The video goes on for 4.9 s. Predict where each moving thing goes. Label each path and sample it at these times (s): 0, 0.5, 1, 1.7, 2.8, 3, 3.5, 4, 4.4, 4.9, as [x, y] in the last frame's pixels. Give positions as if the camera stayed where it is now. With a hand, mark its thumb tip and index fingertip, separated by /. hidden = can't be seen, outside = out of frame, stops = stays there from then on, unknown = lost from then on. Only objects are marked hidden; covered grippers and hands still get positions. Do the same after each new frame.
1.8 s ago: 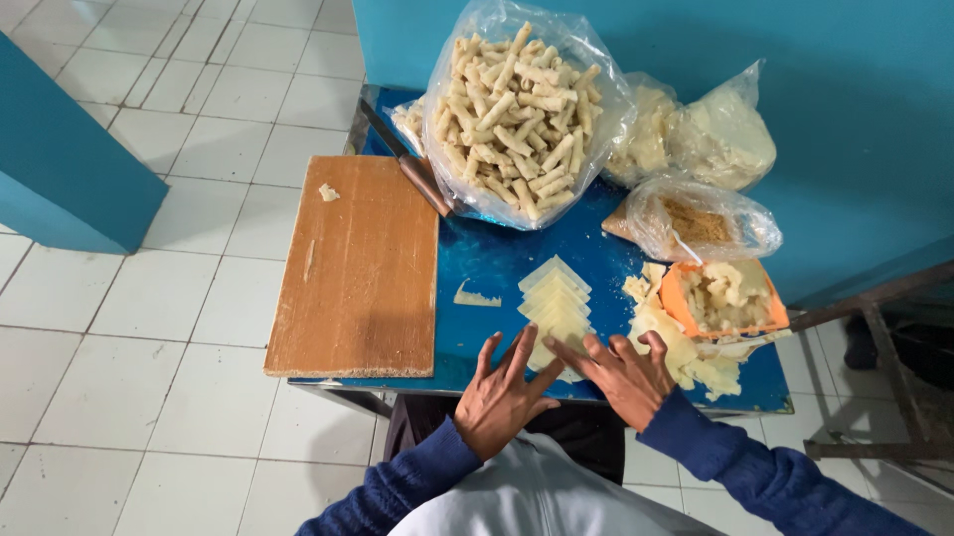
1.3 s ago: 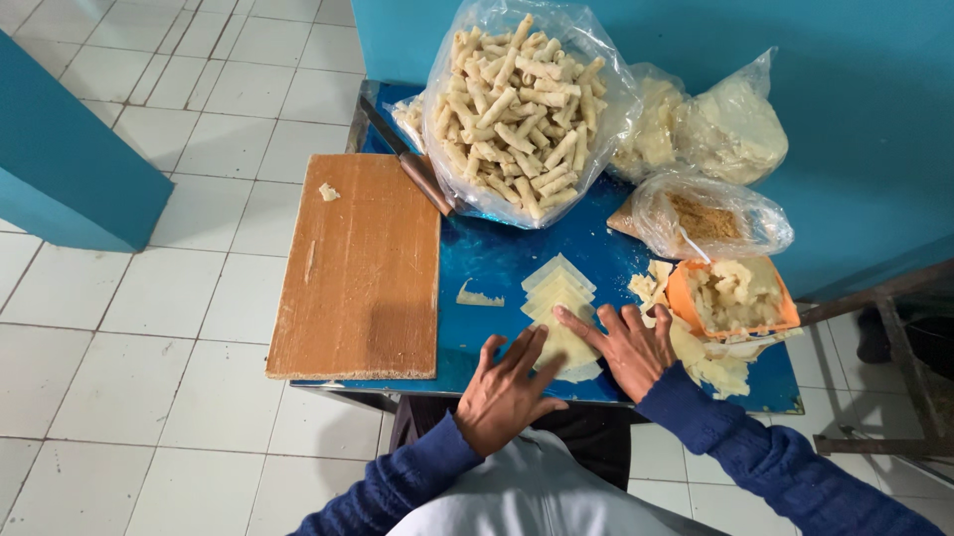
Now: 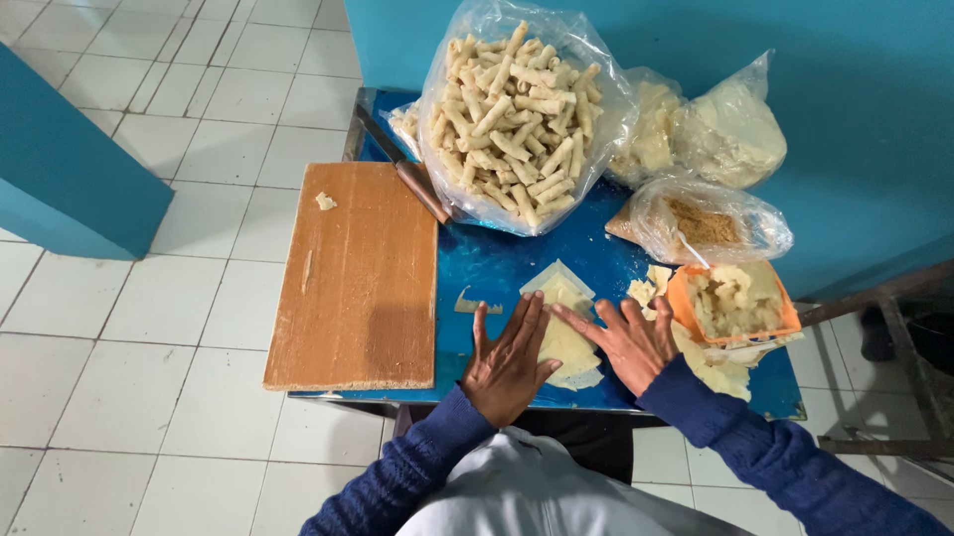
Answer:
white plastic spoon: [692, 250] [692, 250] [692, 246] [693, 242] [728, 246] [691, 284] [580, 363] [593, 357] [717, 224] [698, 251]
left hand: [555, 364]/[545, 308] [554, 365]/[543, 310] [542, 339]/[540, 307] [535, 371]/[514, 352] [526, 366]/[521, 356] [528, 369]/[523, 351] [535, 369]/[528, 339] [547, 363]/[537, 335] [547, 387]/[547, 343] [541, 369]/[543, 346]
right hand: [617, 325]/[557, 302] [606, 272]/[541, 242] [681, 255]/[691, 231] [706, 246]/[700, 244] [746, 258]/[736, 241] [716, 300]/[703, 283] [626, 384]/[611, 369] [651, 379]/[624, 355] [724, 234]/[735, 205] [611, 409]/[591, 387]

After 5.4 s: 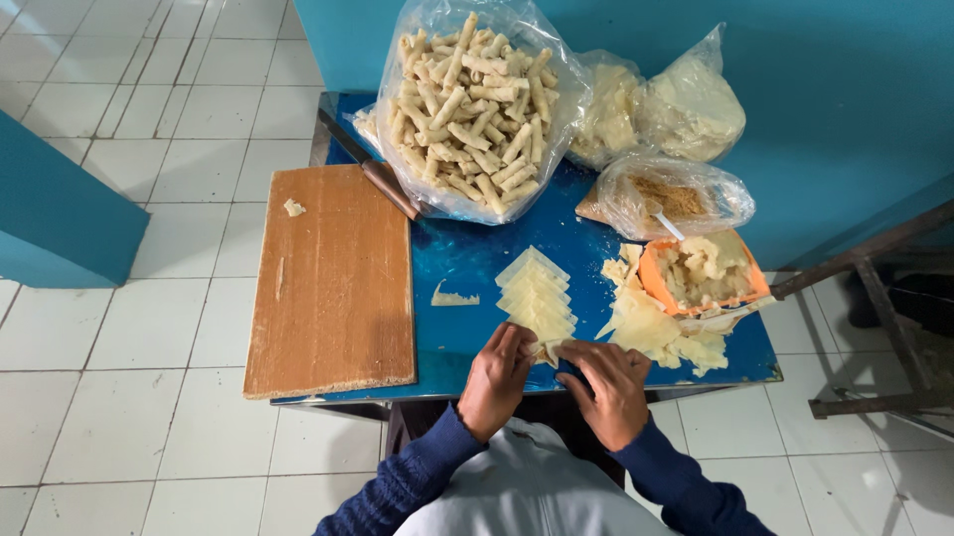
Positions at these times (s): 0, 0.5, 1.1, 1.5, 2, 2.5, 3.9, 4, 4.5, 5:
pale yellow pastry wrapper: [543, 351] [545, 348] [544, 355] [541, 353] [548, 340] [548, 334] [570, 302] [568, 297] hidden hidden
left hand: [530, 357]/[531, 339] [531, 348]/[535, 346] [536, 363]/[533, 353] [535, 354]/[534, 343] [536, 344]/[531, 340] [537, 343]/[537, 335] [543, 387]/[549, 350] [543, 386]/[549, 349] [538, 387]/[544, 350] [541, 394]/[542, 347]
right hand: [561, 373]/[561, 348] [559, 348]/[563, 339] [551, 361]/[550, 346] [552, 357]/[553, 347] [552, 356]/[554, 328] [553, 347]/[551, 312] [585, 305]/[605, 237] [584, 297]/[595, 236] [539, 166]/[551, 88] [600, 371]/[549, 329]

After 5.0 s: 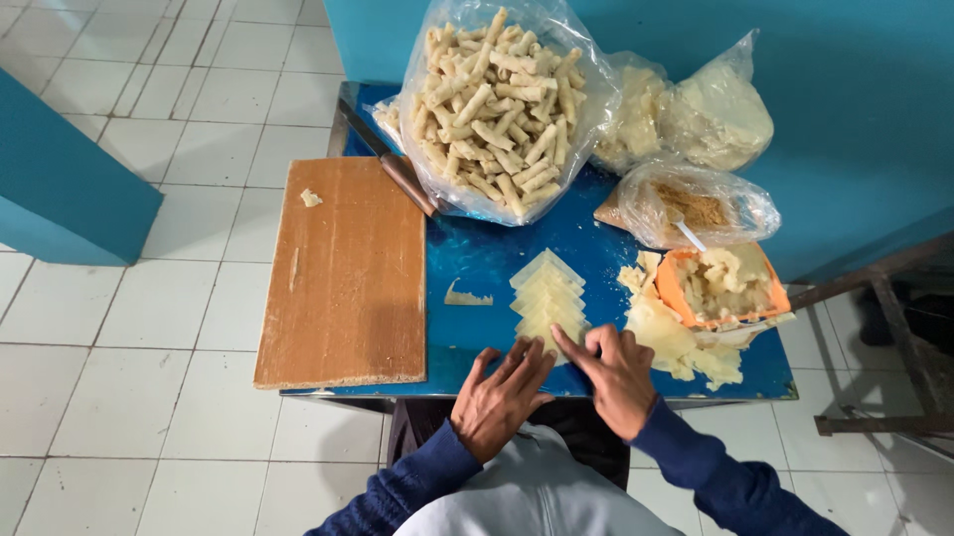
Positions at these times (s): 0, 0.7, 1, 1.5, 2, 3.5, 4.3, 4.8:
white plastic spoon: [690, 235] [684, 231] [680, 209] [694, 222] [699, 219] [685, 258] [694, 228] [694, 228]
left hand: [547, 397]/[550, 350] [540, 373]/[539, 347] [528, 348]/[510, 340] [529, 351]/[526, 347] [526, 358]/[523, 332] [534, 370]/[536, 340] [536, 366]/[538, 342] [531, 355]/[538, 342]
right hand: [607, 377]/[558, 331] [690, 237]/[697, 226] [699, 221]/[697, 215] [718, 220]/[715, 214] [730, 225]/[726, 212] [724, 289]/[709, 275] [587, 353]/[588, 343] [562, 354]/[562, 340]

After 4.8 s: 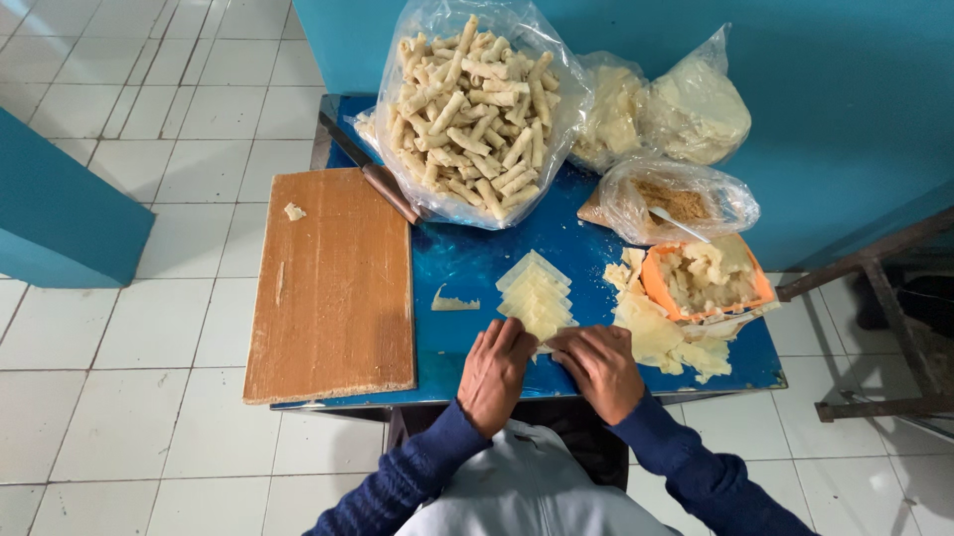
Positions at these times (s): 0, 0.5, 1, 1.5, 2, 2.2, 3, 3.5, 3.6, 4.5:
white plastic spoon: [678, 223] [678, 223] [678, 223] [678, 223] [678, 223] [678, 223] [678, 223] [686, 216] [687, 214] [700, 202]
pale yellow pastry wrapper: [544, 345] [543, 344] [537, 348] [540, 337] [538, 331] [539, 332] [547, 313] [541, 178] hidden hidden
left hand: [525, 356]/[531, 343] [531, 346]/[533, 341] [536, 341]/[533, 336] [534, 344]/[534, 335] [535, 337]/[531, 321] [535, 353]/[530, 329] [548, 379]/[550, 337] [552, 376]/[560, 339] [551, 378]/[558, 339] [519, 342]/[504, 333]
right hand: [556, 354]/[555, 340] [554, 346]/[550, 335] [544, 348]/[552, 340] [551, 339]/[554, 324] [569, 349]/[553, 327] [569, 347]/[548, 317] [560, 316]/[545, 280] [558, 173]/[550, 126] [540, 85]/[533, 32] [719, 198]/[724, 205]

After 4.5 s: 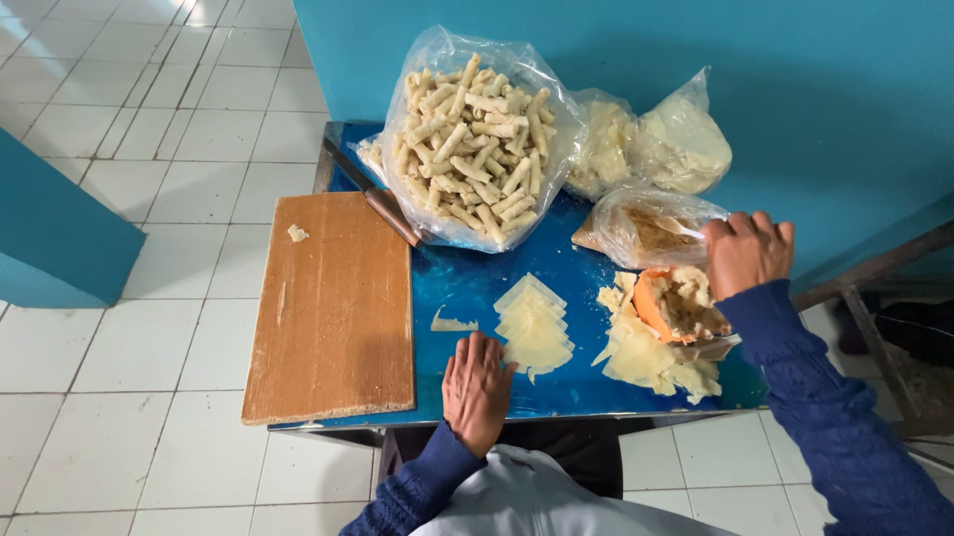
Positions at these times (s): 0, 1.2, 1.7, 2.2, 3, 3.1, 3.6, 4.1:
white plastic spoon: [687, 229] [672, 243] [560, 347] [555, 354] [677, 246] stops
left hand: [514, 364]/[499, 356] [509, 363]/[507, 352] [515, 365]/[510, 346] [522, 367]/[517, 344] [534, 380]/[530, 343] [533, 379]/[531, 342] [531, 369]/[535, 342] [530, 352]/[532, 348]
right hand: [705, 226]/[709, 232] [706, 253]/[696, 241] [594, 342]/[589, 341] [605, 362]/[588, 353] [572, 364]/[575, 350] [571, 359]/[574, 351] [571, 365]/[563, 347] [557, 351]/[550, 344]

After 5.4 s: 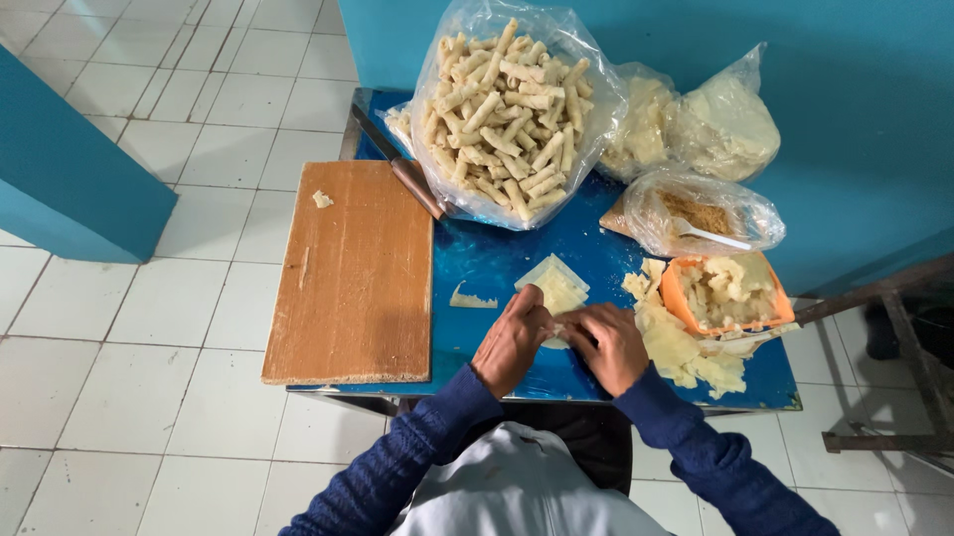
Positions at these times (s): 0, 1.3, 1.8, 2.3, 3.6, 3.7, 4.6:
white plastic spoon: [711, 235] [711, 235] [711, 235] hidden [707, 235] [696, 250] [575, 328]
pale yellow pastry wrapper: [558, 328] [553, 305] [599, 248] hidden hidden hidden hidden
left hand: [552, 333]/[547, 327] [561, 371]/[560, 326] [569, 372]/[571, 328] [560, 372]/[564, 342] [531, 331]/[534, 324] [531, 335]/[529, 319] [539, 334]/[533, 314]
right hand: [562, 334]/[561, 320] [566, 316]/[552, 272] [608, 253]/[601, 203] [683, 145]/[672, 138] [744, 250]/[733, 237] [727, 261]/[712, 247] [630, 342]/[612, 328]

